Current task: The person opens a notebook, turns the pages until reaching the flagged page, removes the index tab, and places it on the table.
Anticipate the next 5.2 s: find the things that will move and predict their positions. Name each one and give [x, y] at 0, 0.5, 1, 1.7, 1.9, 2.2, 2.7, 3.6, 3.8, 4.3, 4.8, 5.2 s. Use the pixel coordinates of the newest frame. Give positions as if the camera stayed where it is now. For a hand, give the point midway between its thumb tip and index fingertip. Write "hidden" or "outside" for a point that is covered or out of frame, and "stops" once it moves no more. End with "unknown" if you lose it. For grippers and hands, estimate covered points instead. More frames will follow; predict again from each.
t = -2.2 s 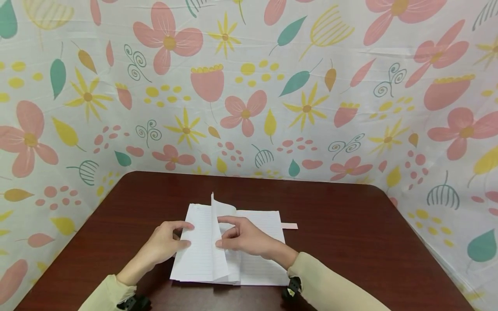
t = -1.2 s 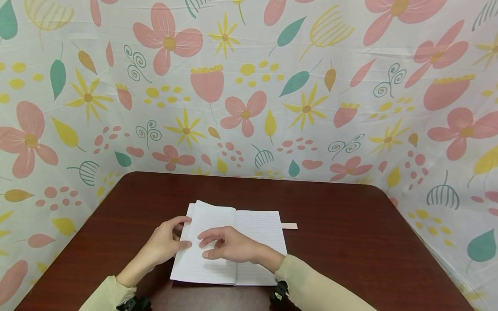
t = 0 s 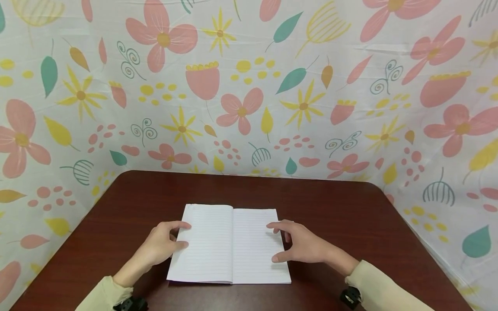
right hand: [277, 242] [284, 244] [286, 247] [283, 249] [283, 249] [280, 249] [276, 241] [264, 240] [262, 239] [253, 232] [251, 231] [250, 226]

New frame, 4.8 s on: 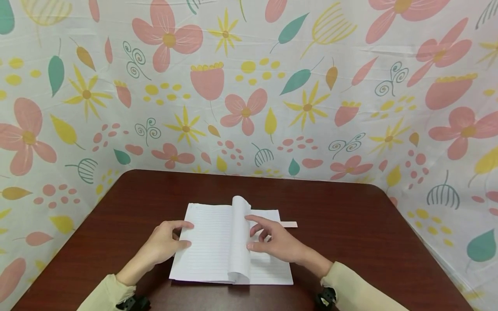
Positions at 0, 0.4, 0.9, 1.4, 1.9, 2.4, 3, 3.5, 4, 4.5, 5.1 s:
right hand: [253, 232] [253, 226] [242, 225] [227, 226] [218, 227] [215, 228] [215, 230] [226, 231] [259, 231] [284, 240] [289, 244]

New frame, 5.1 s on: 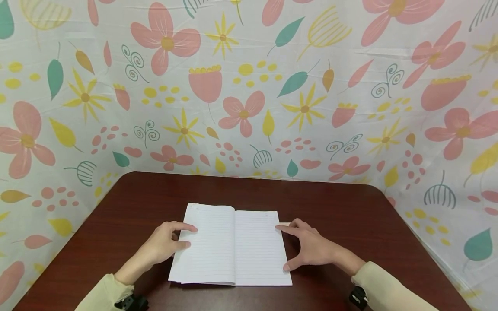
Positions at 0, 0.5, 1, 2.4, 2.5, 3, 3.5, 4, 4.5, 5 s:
right hand: [287, 245] [286, 247] [286, 248] [269, 243] [268, 241] [260, 237] [256, 229] [245, 225] [241, 216] [223, 229]

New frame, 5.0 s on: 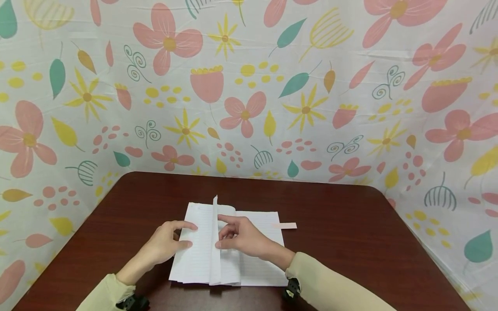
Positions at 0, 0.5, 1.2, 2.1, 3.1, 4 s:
left hand: [202, 237] [202, 236] [199, 233] [201, 236] [202, 233] [221, 239]
right hand: [224, 230] [211, 232] [206, 238] [215, 241] [279, 243] [302, 226]

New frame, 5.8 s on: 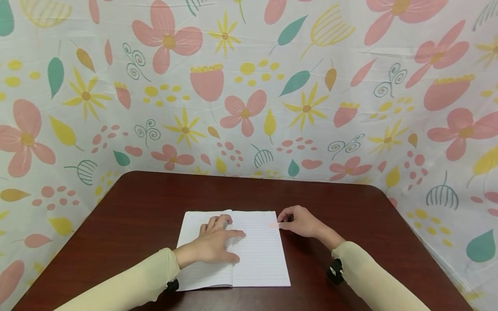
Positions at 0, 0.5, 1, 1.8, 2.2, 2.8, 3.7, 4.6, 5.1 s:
pink index tab: [280, 225] [280, 225] [280, 225] [280, 225] [279, 225] [282, 227] [297, 229] [307, 229] [309, 229]
right hand: [286, 224] [288, 224] [288, 225] [289, 225] [289, 226] [289, 226] [307, 227] [316, 228] [315, 229]

